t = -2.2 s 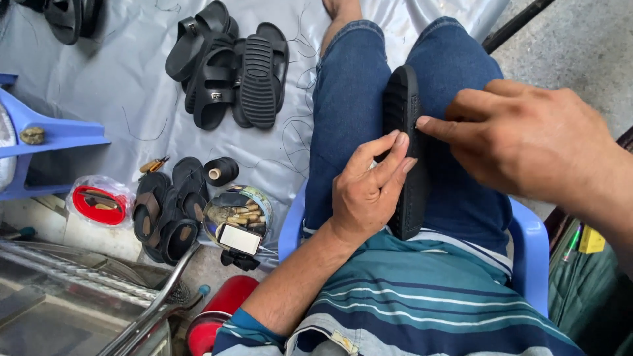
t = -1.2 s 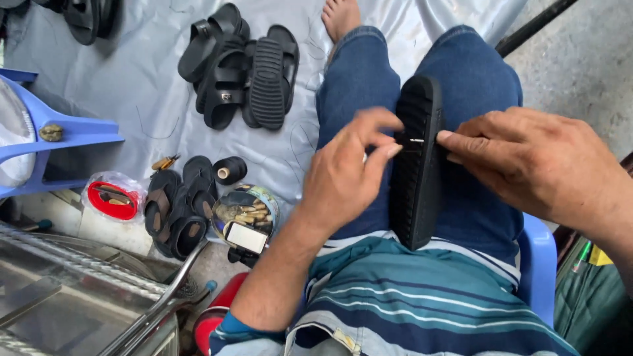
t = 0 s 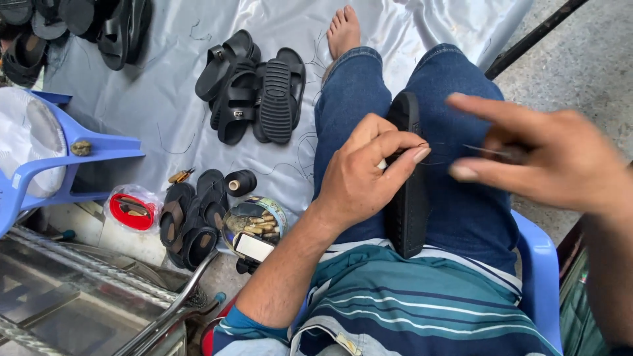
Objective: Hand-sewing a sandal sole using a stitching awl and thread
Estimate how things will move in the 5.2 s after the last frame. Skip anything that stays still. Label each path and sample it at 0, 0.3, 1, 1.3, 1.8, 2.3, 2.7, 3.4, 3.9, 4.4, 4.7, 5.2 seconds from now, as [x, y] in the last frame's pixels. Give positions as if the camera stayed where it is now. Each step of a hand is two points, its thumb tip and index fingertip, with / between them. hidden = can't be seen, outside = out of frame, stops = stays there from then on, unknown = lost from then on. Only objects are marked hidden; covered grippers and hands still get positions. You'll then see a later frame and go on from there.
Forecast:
stitching awl: [500, 152] [478, 167] [497, 149] [459, 154] [463, 158] [454, 154] [450, 150] [433, 147] [433, 146] [453, 148] [490, 143] [483, 141]
black sewing thread: [435, 158] [424, 163] [438, 161] [413, 155] [411, 153] [354, 157] hidden hidden hidden hidden [443, 149] [439, 139]
left hand: [421, 153]/[424, 143] [403, 175]/[407, 169] [376, 177]/[383, 148] [378, 230]/[394, 237] [384, 176]/[397, 146] [320, 146]/[317, 127] [410, 177]/[394, 154] [416, 176]/[407, 158] [376, 184]/[385, 181] [380, 166]/[420, 121] [428, 165]/[429, 125] [439, 158]/[432, 138]
right hand: [461, 175]/[444, 117] [437, 168]/[437, 164] [476, 152]/[469, 117] [433, 152]/[427, 141] [433, 152]/[427, 148] [479, 160]/[431, 142] [473, 157]/[424, 137] [438, 149]/[429, 140] [444, 161]/[421, 140] [464, 172]/[426, 135] [510, 152]/[458, 125] [497, 155]/[446, 122]

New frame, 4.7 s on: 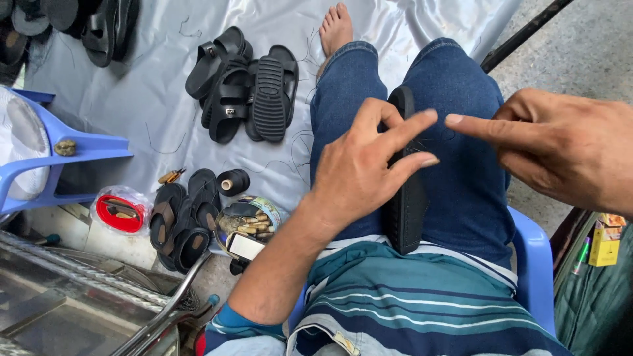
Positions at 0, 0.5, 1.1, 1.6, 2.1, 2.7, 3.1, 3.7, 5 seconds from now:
stitching awl: [487, 135] [481, 133] [461, 151] [460, 138] [460, 127] [477, 138] [449, 133] [447, 134] [427, 130]
black sewing thread: [441, 141] [438, 131] [414, 150] [427, 156] [407, 142] hidden hidden hidden [382, 129]
left hand: [428, 157]/[429, 116] [438, 150]/[432, 130] [398, 160]/[400, 152] [397, 177]/[401, 167] [368, 232]/[387, 248] [334, 149]/[352, 143] [399, 165]/[386, 134] [406, 165]/[394, 142] [380, 143]/[380, 122]
right hand: [507, 144]/[456, 117] [494, 147]/[444, 114] [425, 155]/[430, 153] [509, 124]/[503, 119] [432, 128]/[426, 117] [456, 160]/[440, 113] [467, 142]/[421, 122] [467, 141]/[418, 123] [436, 141]/[420, 121]

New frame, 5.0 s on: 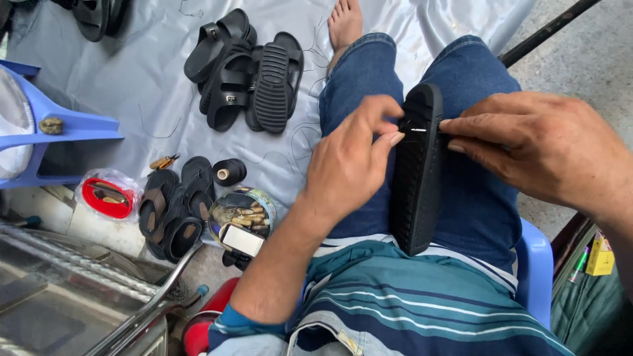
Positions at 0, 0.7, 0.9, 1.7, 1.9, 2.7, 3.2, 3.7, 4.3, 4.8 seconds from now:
stitching awl: [451, 133] [519, 134] [505, 125] [528, 122] [511, 128] [494, 137] [589, 89] [488, 115] [499, 117] [469, 132]
black sewing thread: [407, 129] [470, 129] [465, 123] [467, 131] [457, 133] [443, 152] [447, 157] hidden hidden hidden
left hand: [402, 143]/[405, 121] [453, 147]/[459, 125] [454, 151]/[452, 120] [456, 159]/[451, 117] [446, 135]/[452, 124] [428, 157]/[432, 149] [406, 164]/[408, 137] [403, 206]/[428, 196] [339, 128]/[347, 136] [426, 165]/[414, 131]
right hand: [459, 144]/[444, 123] [534, 145]/[483, 110] [521, 142]/[473, 110] [482, 133]/[477, 128] [462, 142]/[460, 144] [453, 144]/[469, 135] [524, 99]/[527, 67] [453, 121]/[448, 112] [487, 149]/[461, 99] [487, 142]/[438, 119]

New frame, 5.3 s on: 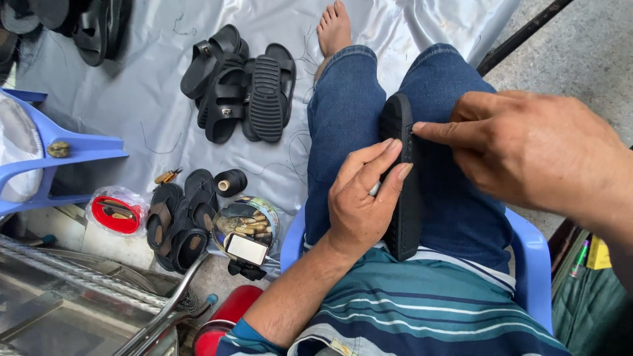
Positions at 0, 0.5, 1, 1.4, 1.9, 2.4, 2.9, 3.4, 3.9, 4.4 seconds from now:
stitching awl: [445, 136] [432, 132] [446, 125] [439, 129] [498, 128] [467, 139] [535, 76] [490, 53] [558, 70] [456, 123]
black sewing thread: hidden hidden [393, 153] [400, 136] [447, 128] [423, 145] [457, 139] [408, 130] [348, 134] hidden
left hand: [405, 167]/[396, 145] [415, 167]/[411, 147] [369, 173]/[379, 167] [395, 151]/[398, 119] [440, 162]/[435, 108] [405, 146]/[411, 139] [379, 157]/[383, 139] [399, 165]/[398, 126] [289, 139]/[292, 138] [414, 169]/[397, 143]
right hand: [458, 146]/[418, 122] [442, 137]/[425, 124] [456, 138]/[434, 118] [453, 143]/[429, 119] [523, 137]/[468, 110] [440, 142]/[451, 140] [496, 92]/[490, 102] [457, 58]/[458, 72] [544, 88]/[526, 59] [477, 128]/[430, 121]

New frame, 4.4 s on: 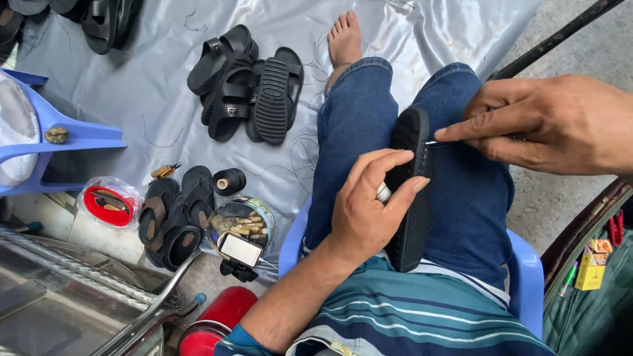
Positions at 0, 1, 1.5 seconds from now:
right hand: [485, 146]/[440, 136] [491, 137]/[436, 137] [468, 131]/[436, 137]

